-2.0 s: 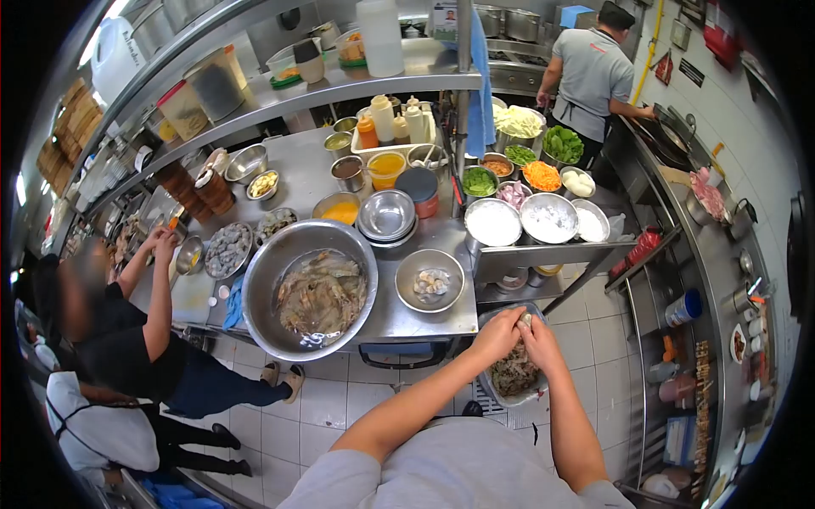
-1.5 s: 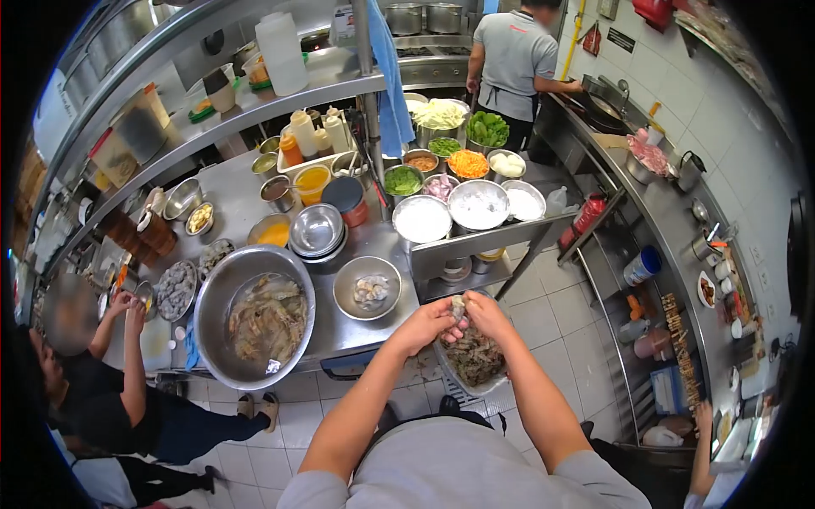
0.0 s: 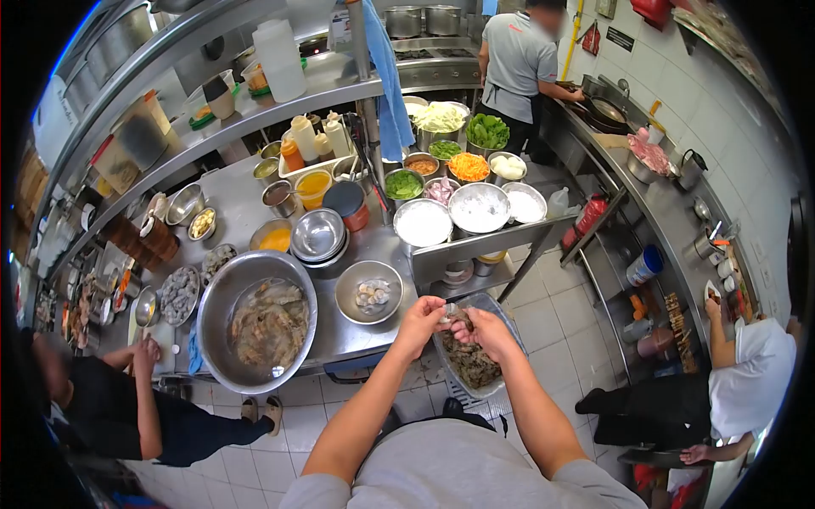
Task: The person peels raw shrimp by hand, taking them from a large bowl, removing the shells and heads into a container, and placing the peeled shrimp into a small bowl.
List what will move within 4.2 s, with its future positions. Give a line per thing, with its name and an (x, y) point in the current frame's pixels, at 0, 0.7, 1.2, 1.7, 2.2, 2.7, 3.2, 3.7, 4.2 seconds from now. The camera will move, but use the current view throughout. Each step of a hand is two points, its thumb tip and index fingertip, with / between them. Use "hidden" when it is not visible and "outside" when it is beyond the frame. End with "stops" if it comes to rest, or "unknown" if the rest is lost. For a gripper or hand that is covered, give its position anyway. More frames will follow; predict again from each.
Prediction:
raw shrimp: (455, 314) (459, 328) (357, 294) hidden hidden hidden hidden hidden hidden
raw shrimp: hidden hidden hidden hidden (273, 314) (258, 296) (433, 306) (457, 330) (459, 329)
left hand: (445, 306)/(443, 301) (453, 327)/(449, 318) (363, 296)/(355, 282) (269, 315)/(269, 303) (274, 314)/(272, 308) (257, 298)/(255, 292) (416, 312)/(417, 302) (446, 338)/(458, 322) (454, 336)/(458, 322)
right hand: (468, 309)/(459, 310) (468, 318)/(466, 321) (492, 323)/(496, 312) (503, 334)/(500, 326) (479, 353)/(476, 347) (428, 328)/(425, 315) (440, 312)/(435, 306) (453, 337)/(460, 334) (456, 332)/(460, 330)

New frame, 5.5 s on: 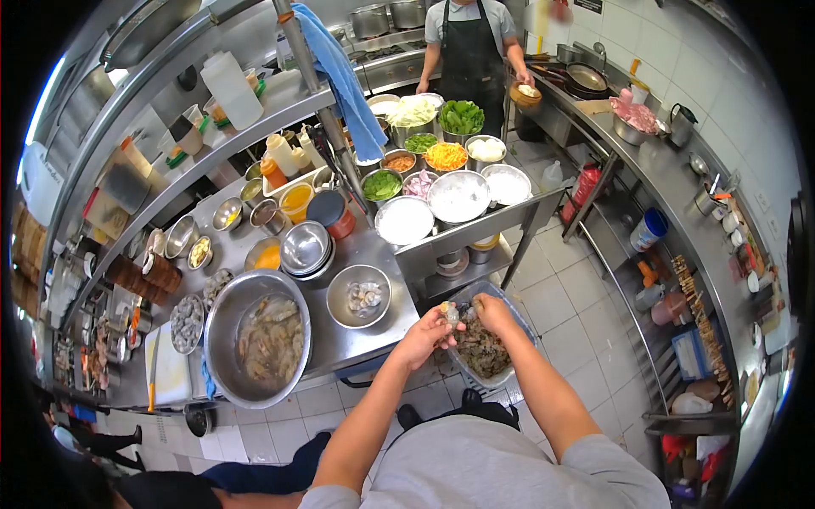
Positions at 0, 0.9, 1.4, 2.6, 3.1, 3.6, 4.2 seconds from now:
raw shrimp: hidden hidden hidden hidden hidden (268, 356) (432, 304)
left hand: (452, 323)/(455, 304) (441, 311)/(440, 311) (441, 309)/(438, 303) (330, 303)/(315, 288) (293, 361)/(287, 355) (271, 351)/(272, 342) (421, 309)/(426, 304)
right hand: (477, 303)/(476, 297) (448, 318)/(446, 305) (457, 311)/(450, 313) (490, 329)/(495, 314) (493, 334)/(493, 326) (471, 332)/(468, 324) (429, 312)/(435, 293)

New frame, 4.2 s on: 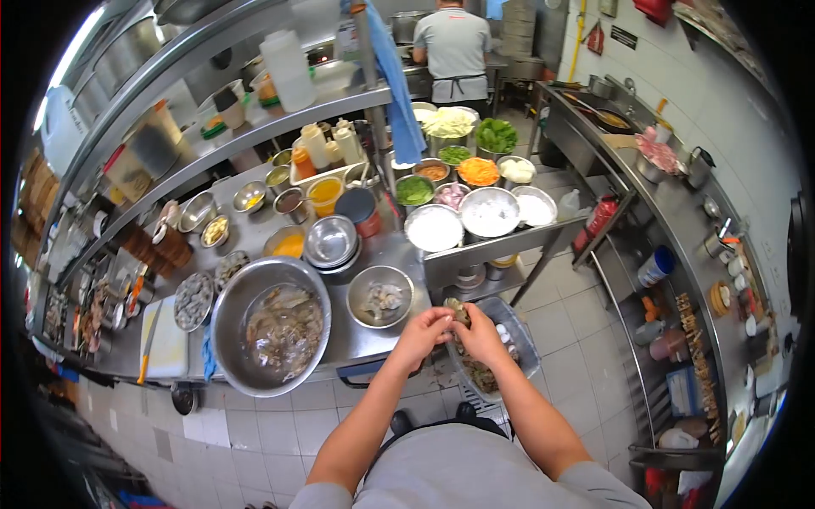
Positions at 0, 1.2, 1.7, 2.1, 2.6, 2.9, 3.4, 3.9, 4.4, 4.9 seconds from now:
raw shrimp: (458, 312) (497, 323) (481, 312) (477, 316) (478, 325) (482, 321) (490, 331) (478, 325) (476, 337) (454, 317)
left hand: (448, 316)/(452, 311) (494, 329)/(497, 313) (487, 320)/(489, 302) (478, 316)/(478, 307) (479, 326)/(476, 323) (478, 321)/(476, 316) (487, 332)/(479, 324) (470, 321)/(471, 324) (477, 335)/(476, 336) (444, 317)/(445, 314)
right hand: (454, 320)/(461, 302) (500, 322)/(503, 323) (510, 321)/(512, 312) (485, 327)/(487, 305) (485, 321)/(483, 314) (496, 319)/(489, 317) (500, 329)/(502, 328) (515, 332)/(516, 313) (483, 329)/(478, 323) (513, 327)/(507, 321)

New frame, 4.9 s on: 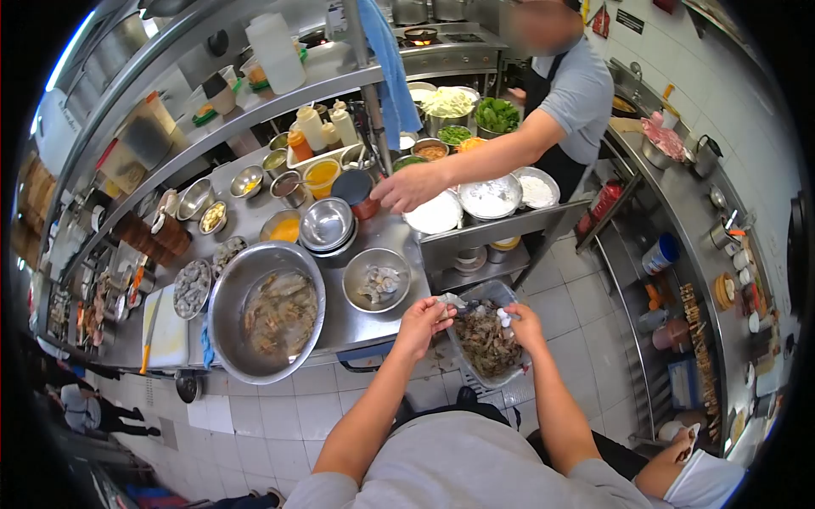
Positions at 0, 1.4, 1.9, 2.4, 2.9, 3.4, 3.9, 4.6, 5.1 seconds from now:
raw shrimp: hidden hidden (275, 301) (447, 300) (494, 310) (486, 316) (472, 309) (480, 302) (492, 313)
left hand: (440, 301)/(442, 298) (288, 309)/(287, 300) (274, 307)/(277, 300) (438, 304)/(440, 283) (486, 312)/(492, 293) (480, 320)/(484, 303) (470, 320)/(482, 309) (485, 312)/(488, 303) (488, 322)/(495, 299)
right hand: (513, 313)/(507, 306) (460, 340)/(460, 331) (424, 329)/(422, 317) (450, 308)/(454, 310) (489, 310)/(494, 314) (483, 317)/(489, 314) (480, 303)/(477, 314) (487, 301)/(485, 290) (494, 297)/(490, 300)

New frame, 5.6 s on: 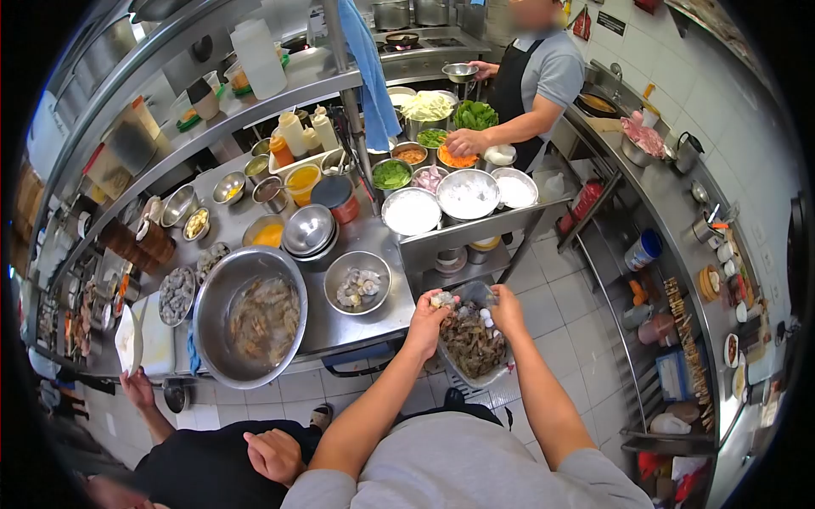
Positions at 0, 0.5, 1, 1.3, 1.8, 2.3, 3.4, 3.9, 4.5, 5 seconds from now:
raw shrimp: (444, 300) (453, 302) (448, 317) (434, 309) hidden hidden hidden hidden hidden hidden
raw shrimp: hidden hidden hidden hidden hidden hidden (453, 310) (487, 310) (474, 300) (474, 295)
left hand: (449, 303)/(442, 288) (453, 303)/(447, 291) (445, 322)/(434, 313) (428, 312)/(427, 308) (321, 276)/(316, 268) (296, 311)/(287, 306) (442, 298)/(450, 293) (476, 314)/(489, 296) (470, 305)/(469, 286) (469, 301)/(471, 283)
right hand: (493, 297)/(495, 285) (466, 306)/(458, 312) (457, 308)/(459, 308) (488, 304)/(492, 299) (492, 350)/(496, 335) (483, 348)/(483, 341) (457, 317)/(456, 307) (482, 315)/(478, 319) (470, 302)/(475, 304) (473, 295)/(475, 294)

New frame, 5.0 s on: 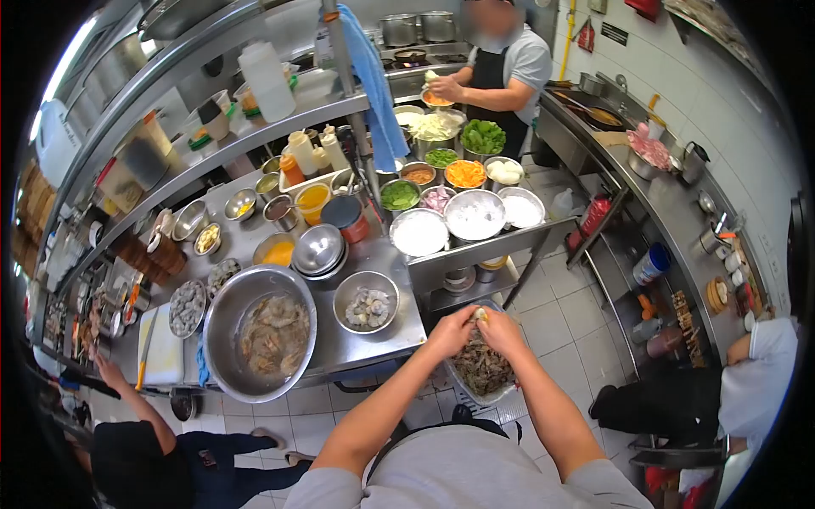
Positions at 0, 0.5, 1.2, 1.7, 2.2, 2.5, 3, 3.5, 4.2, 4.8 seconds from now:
raw shrimp: (480, 316) (479, 325) (475, 321) (454, 314) (399, 306) hidden hidden hidden hidden hidden
raw shrimp: hidden hidden hidden hidden hidden hidden hidden (263, 313) (445, 325) (484, 335)
left hand: (475, 321)/(477, 304) (480, 333)/(488, 318) (470, 324)/(466, 318) (450, 320)/(442, 315) (399, 310)/(402, 307) (343, 308)/(333, 294) (279, 326)/(276, 310) (264, 321)/(263, 316) (432, 322)/(429, 298) (471, 338)/(483, 318)
right hand: (479, 315)/(481, 314) (500, 304)/(503, 300) (483, 321)/(479, 325) (465, 308)/(466, 308) (483, 333)/(487, 314) (489, 360)/(491, 348) (497, 358)/(497, 354) (479, 357)/(478, 350) (449, 335)/(448, 328) (478, 334)/(474, 344)

